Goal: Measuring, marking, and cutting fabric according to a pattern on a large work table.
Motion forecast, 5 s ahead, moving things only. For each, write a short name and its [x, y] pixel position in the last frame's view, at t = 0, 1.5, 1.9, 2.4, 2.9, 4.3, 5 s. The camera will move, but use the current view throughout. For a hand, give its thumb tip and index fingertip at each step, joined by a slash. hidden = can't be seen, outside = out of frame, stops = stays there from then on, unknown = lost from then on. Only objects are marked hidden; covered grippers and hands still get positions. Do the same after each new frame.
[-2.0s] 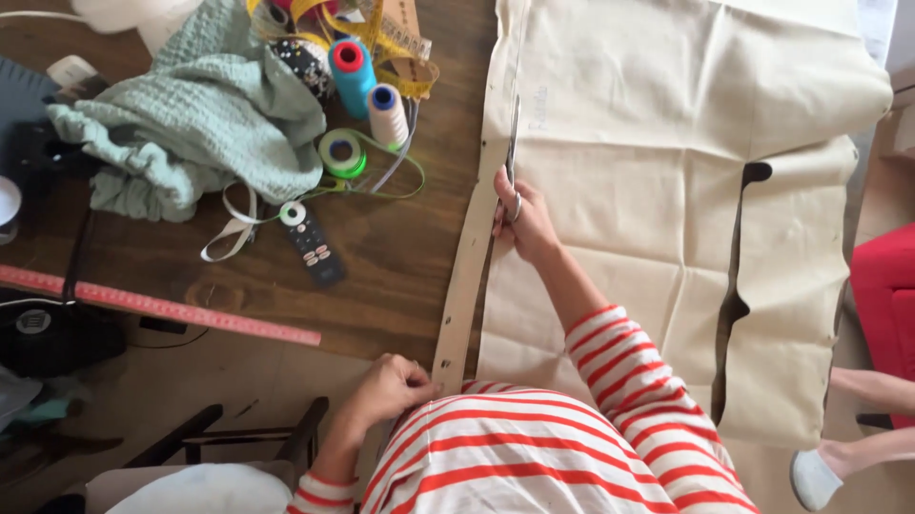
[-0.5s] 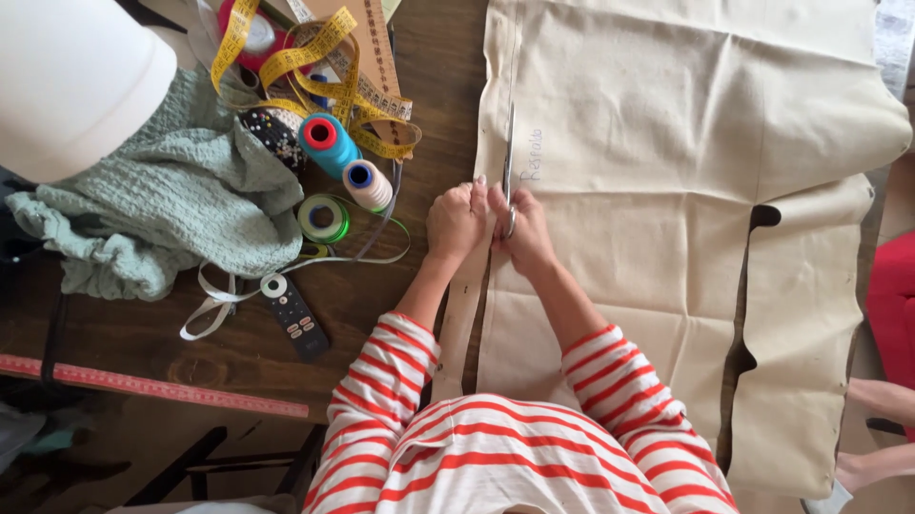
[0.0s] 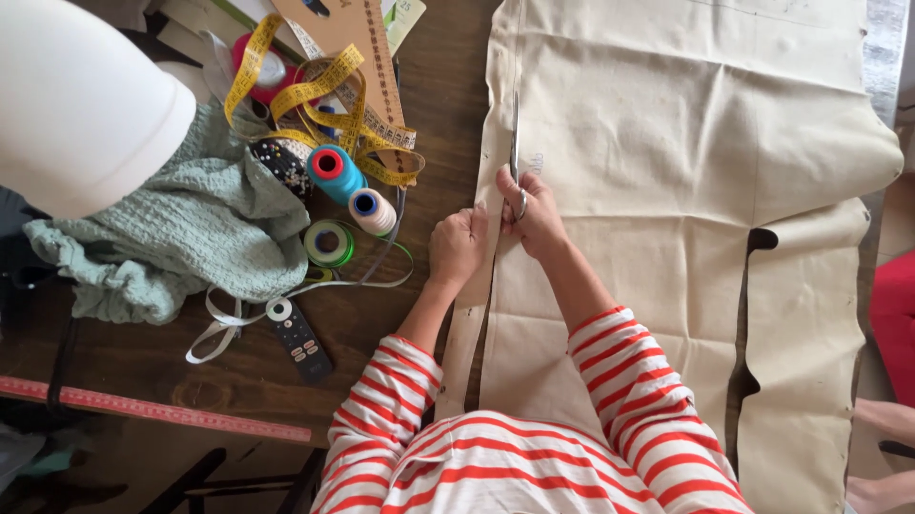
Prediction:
metal scissors: [516, 164] [529, 44] [532, 8] outside outside outside outside
narrow beige fabric strip: [485, 228] [491, 180] [493, 173] [493, 168] [497, 159] [478, 132] [460, 138]
left hand: [482, 206]/[481, 228] [481, 206]/[478, 240] [483, 206]/[476, 241] [485, 210]/[473, 241] outside outside outside
right hand: [499, 167]/[504, 189] [509, 33]/[519, 72] outside/[522, 36] outside outside outside/[543, 1] outside

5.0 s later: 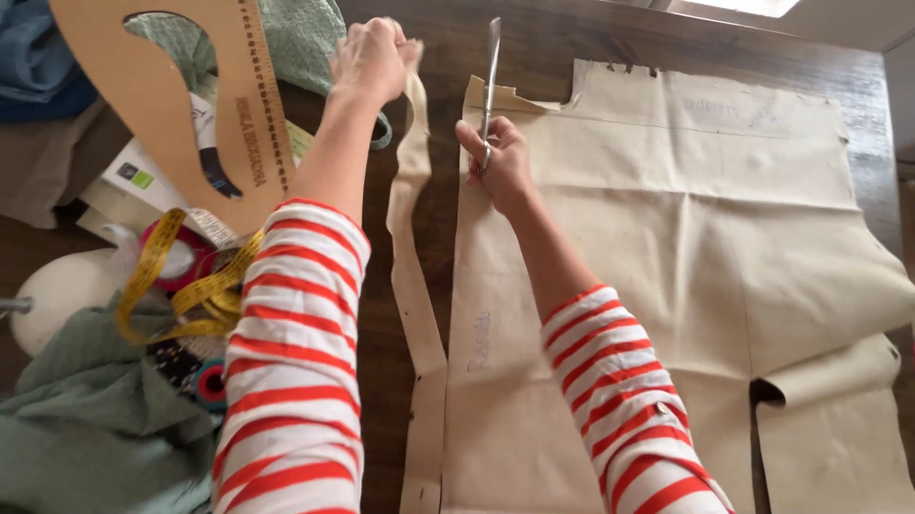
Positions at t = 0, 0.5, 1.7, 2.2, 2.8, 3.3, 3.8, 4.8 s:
metal scissors: [488, 107] [618, 399] [621, 383] [610, 450] outside outside outside [830, 480]
narrow beige fabric strip: [409, 286] [412, 407] outside outside hidden hidden hidden hidden
large beige fabric sheet: [665, 307] [665, 307] [665, 307] [665, 307] [665, 307] [665, 307] [665, 307] [586, 373]
left hand: [419, 45]/[410, 52] outside/[444, 448] outside outside outside outside outside outside
right hand: [465, 125]/[485, 141] [580, 434]/[615, 413] [597, 385]/[623, 394] unknown

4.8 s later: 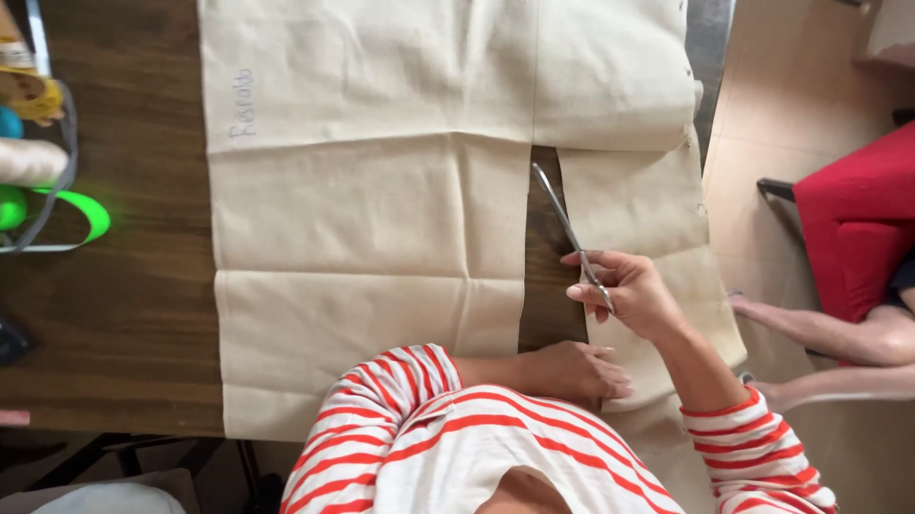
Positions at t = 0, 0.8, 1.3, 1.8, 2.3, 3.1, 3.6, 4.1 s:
metal scissors: [575, 243] [541, 184] [535, 167] [538, 139] [536, 108] [538, 26] outside outside
large beige fabric sheet: [443, 193] [450, 193] [448, 187] [449, 176] [442, 159] [440, 148] [443, 127] hidden
left hand: [608, 395]/[627, 389] [589, 411]/[590, 395] [577, 391]/[585, 362] [579, 390]/[589, 368] [584, 383]/[611, 368] [584, 385]/[615, 377] [591, 367]/[622, 355] unknown
right hand: [570, 292]/[570, 263] [521, 201]/[531, 225] [518, 181]/[522, 209] [524, 149]/[524, 178] [516, 122]/[534, 150] [527, 36]/[530, 76] outside/[534, 25] outside

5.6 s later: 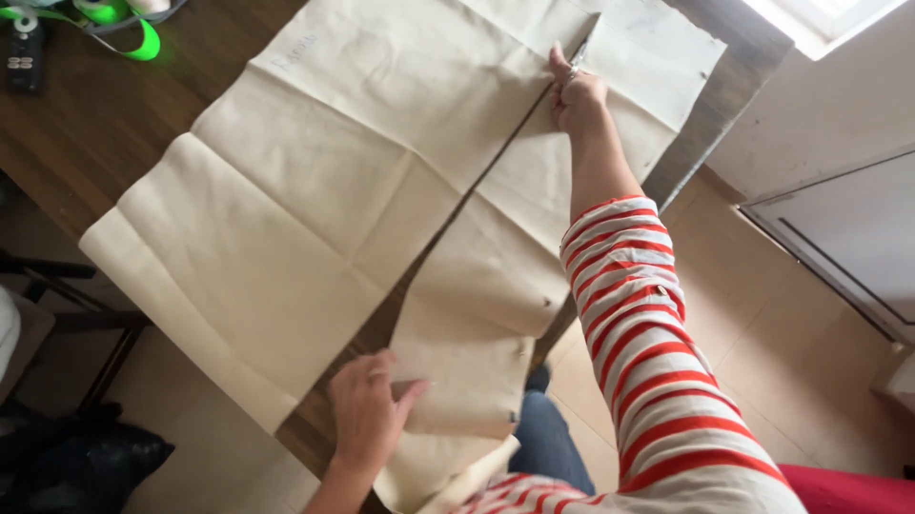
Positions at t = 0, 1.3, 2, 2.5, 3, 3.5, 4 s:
metal scissors: [578, 57] [650, 38] [630, 19] [611, 13] outside outside outside
large beige fabric sheet: [400, 193] [435, 185] stops
left hand: [425, 386]/[387, 365] [605, 40]/outside [608, 19]/[601, 9] [605, 9]/outside stops
right hand: [549, 39]/[559, 64] [657, 48]/[665, 80] [640, 38]/[656, 56] [621, 33]/[631, 49] [599, 8]/[616, 21] outside/[591, 4] outside

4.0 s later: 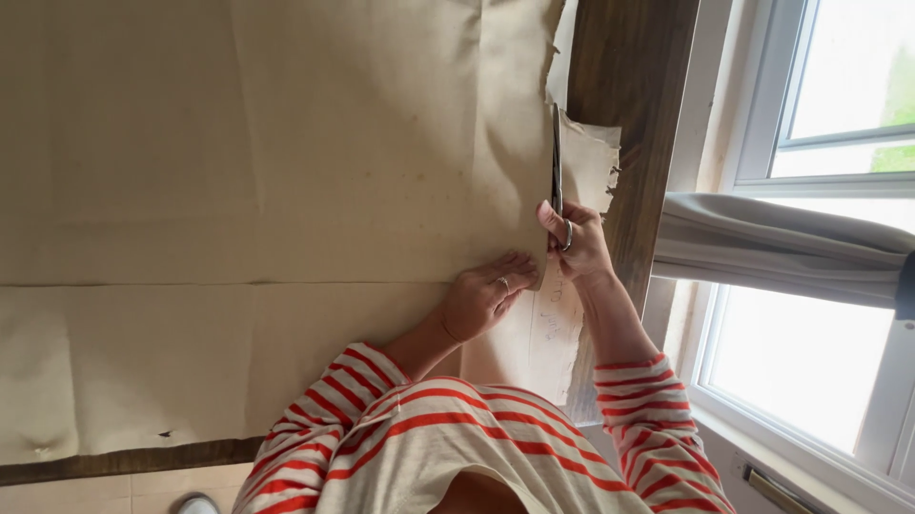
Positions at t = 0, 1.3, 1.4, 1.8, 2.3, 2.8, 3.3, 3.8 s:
metal scissors: [558, 183] [553, 140] [556, 120] [553, 111] [559, 82] [563, 45] [592, 19] [558, 30]
large beige fabric sheet: [286, 207] [283, 164] [283, 160] [281, 165] [282, 168] [277, 164] stops
left hand: [527, 285]/[537, 278] [555, 0]/outside [564, 1]/outside outside outside outside outside outside
right hand: [539, 201]/[546, 225] [538, 167]/[541, 181] [546, 146]/[547, 167] [536, 136]/[541, 154] [539, 107]/[553, 134] [537, 76]/[548, 102] [559, 57]/[567, 75] [524, 73]/[552, 85]

